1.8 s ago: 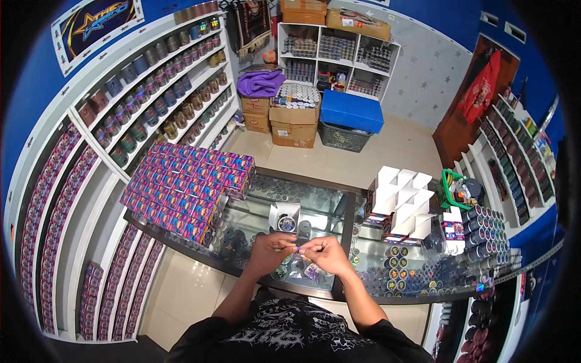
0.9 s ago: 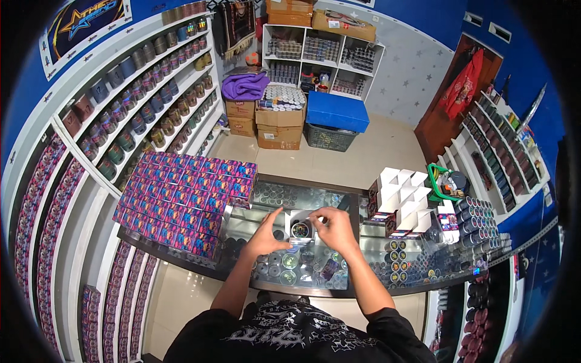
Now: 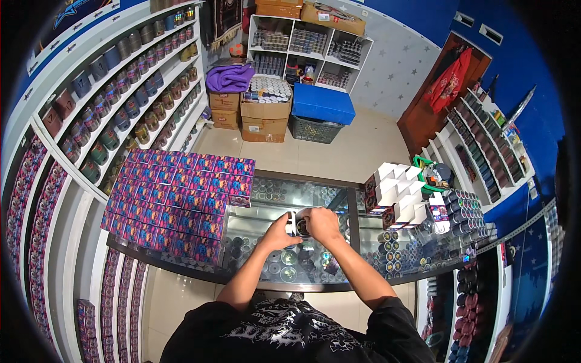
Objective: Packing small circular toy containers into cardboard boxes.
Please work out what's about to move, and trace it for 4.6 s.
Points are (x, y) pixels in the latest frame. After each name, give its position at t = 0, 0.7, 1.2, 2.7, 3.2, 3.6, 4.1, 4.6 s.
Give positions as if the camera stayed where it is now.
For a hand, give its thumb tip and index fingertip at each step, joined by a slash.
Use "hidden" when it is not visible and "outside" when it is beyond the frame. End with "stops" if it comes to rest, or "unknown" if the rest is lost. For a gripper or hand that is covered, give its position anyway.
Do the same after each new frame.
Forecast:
small colorful cardboard box with white flaps: (299, 226) (300, 225) (301, 225) (335, 228) stops
purple printed card packet: (330, 265) (330, 265) (330, 265) (335, 263) (329, 248) (324, 250) (332, 242) (329, 234)
left hand: (301, 240)/(296, 219) (301, 240)/(297, 217) (301, 239)/(297, 218) (286, 257)/(281, 241) (309, 255)/(309, 245) (306, 248)/(307, 237) (310, 253)/(311, 226) (306, 246)/(307, 219)
right hand: (309, 218)/(304, 216) (308, 216)/(303, 216) (310, 220)/(305, 219) (332, 268)/(336, 254) (335, 249)/(339, 242) (325, 264)/(329, 238) (333, 252)/(336, 229) (336, 246)/(341, 223)

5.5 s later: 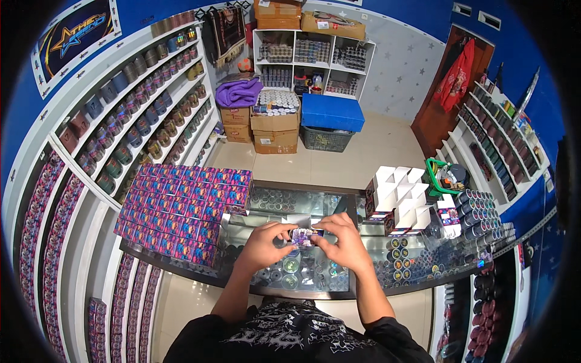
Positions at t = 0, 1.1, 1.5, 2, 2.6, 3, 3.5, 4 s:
small colorful cardboard box with white flaps: (302, 224) (293, 239) stops
purple printed card packet: (304, 237) (294, 233) (298, 232) (306, 228) (312, 228) (316, 226) (318, 227) (298, 231)
left hand: (293, 248)/(296, 226) (291, 239)/(288, 229) (297, 242)/(291, 231) (300, 244)/(294, 233) (297, 244)/(295, 230) (297, 245)/(295, 230) (297, 245)/(295, 231) (295, 247)/(292, 238)
right hand: (317, 240)/(317, 227) (307, 229)/(304, 230) (307, 225)/(305, 225) (312, 222)/(310, 224) (317, 220)/(314, 221) (319, 218)/(317, 220) (321, 219)/(318, 220) (305, 225)/(303, 225)

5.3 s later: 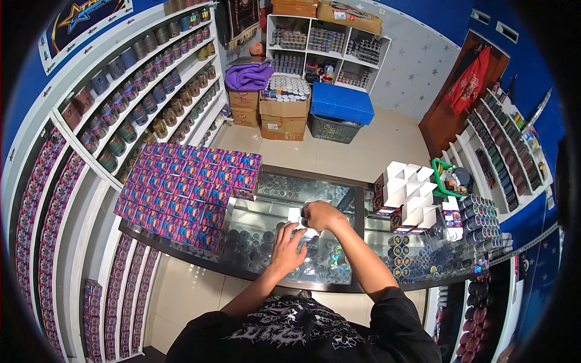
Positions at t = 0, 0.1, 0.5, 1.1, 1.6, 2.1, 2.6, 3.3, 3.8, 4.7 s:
left hand: (304, 245)/(305, 230) (307, 247)/(309, 231) (315, 250)/(314, 231) (317, 250)/(315, 230) (316, 251)/(316, 229) (316, 250)/(317, 228) (317, 250)/(316, 229) (319, 250)/(317, 230) (318, 248)/(315, 233) (311, 239)/(308, 222)
right hand: (311, 221)/(310, 219) (311, 223)/(310, 220) (308, 222)/(306, 219) (311, 220)/(310, 216) (309, 220)/(313, 217) (312, 219)/(314, 216) (312, 219)/(314, 214) (318, 218)/(310, 211) (371, 203)/(361, 201) (370, 245)/(366, 241)

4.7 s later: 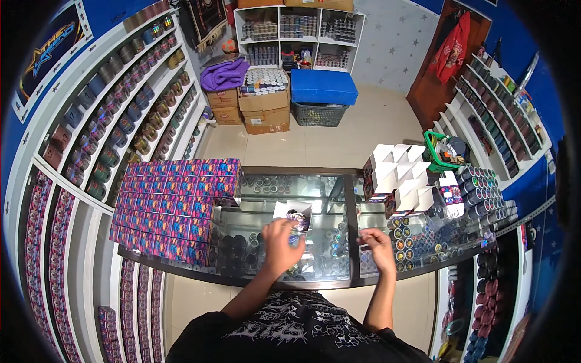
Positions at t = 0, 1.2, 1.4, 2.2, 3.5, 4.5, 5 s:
left hand: (301, 238)/(295, 222) (289, 210)/(289, 208) (293, 212)/(290, 210) (288, 223)/(280, 226) (290, 229)/(293, 225) (287, 228)/(288, 225) (285, 228)/(286, 224)
right hand: (365, 235)/(360, 232) (302, 214)/(309, 204) (303, 215)/(309, 209) (299, 233)/(300, 223) (302, 230)/(304, 225) (307, 230)/(306, 226) (300, 230)/(300, 224)

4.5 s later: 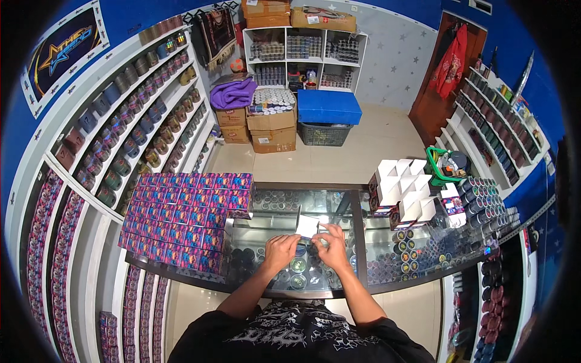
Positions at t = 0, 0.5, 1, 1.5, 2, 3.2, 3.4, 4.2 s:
left hand: (298, 240)/(298, 237) (295, 240)/(297, 236) (287, 239)/(290, 234) (304, 249)/(295, 232) (303, 248)/(293, 224) (302, 229)/(305, 226) (303, 231)/(305, 228) (305, 254)/(307, 248)
right hand: (316, 242)/(315, 238) (309, 241)/(309, 236) (299, 238)/(299, 234) (311, 225)/(320, 210) (312, 232)/(317, 226) (317, 243)/(323, 245) (317, 250)/(318, 246) (315, 252)/(314, 247)

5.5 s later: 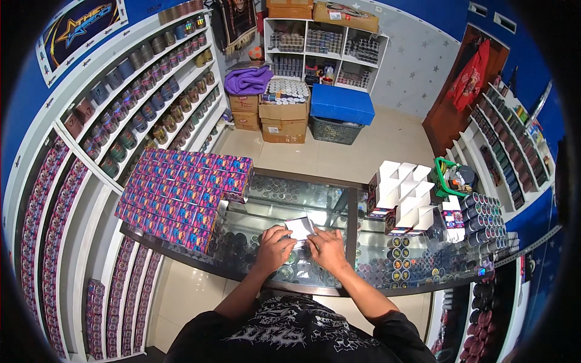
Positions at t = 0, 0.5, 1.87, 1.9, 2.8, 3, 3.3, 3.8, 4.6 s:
left hand: (293, 245)/(294, 241) (292, 244)/(293, 241) (294, 233)/(293, 224) (295, 232)/(294, 224) (295, 227)/(297, 221) (294, 225)/(301, 221) (294, 225)/(300, 223) stops
right hand: (311, 243)/(310, 237) (313, 243)/(311, 238) (310, 238)/(314, 225) (309, 237)/(315, 224) (305, 231)/(310, 221) (299, 231)/(310, 218) (302, 230)/(309, 220) (302, 228)/(303, 226) (307, 228)/(308, 226)

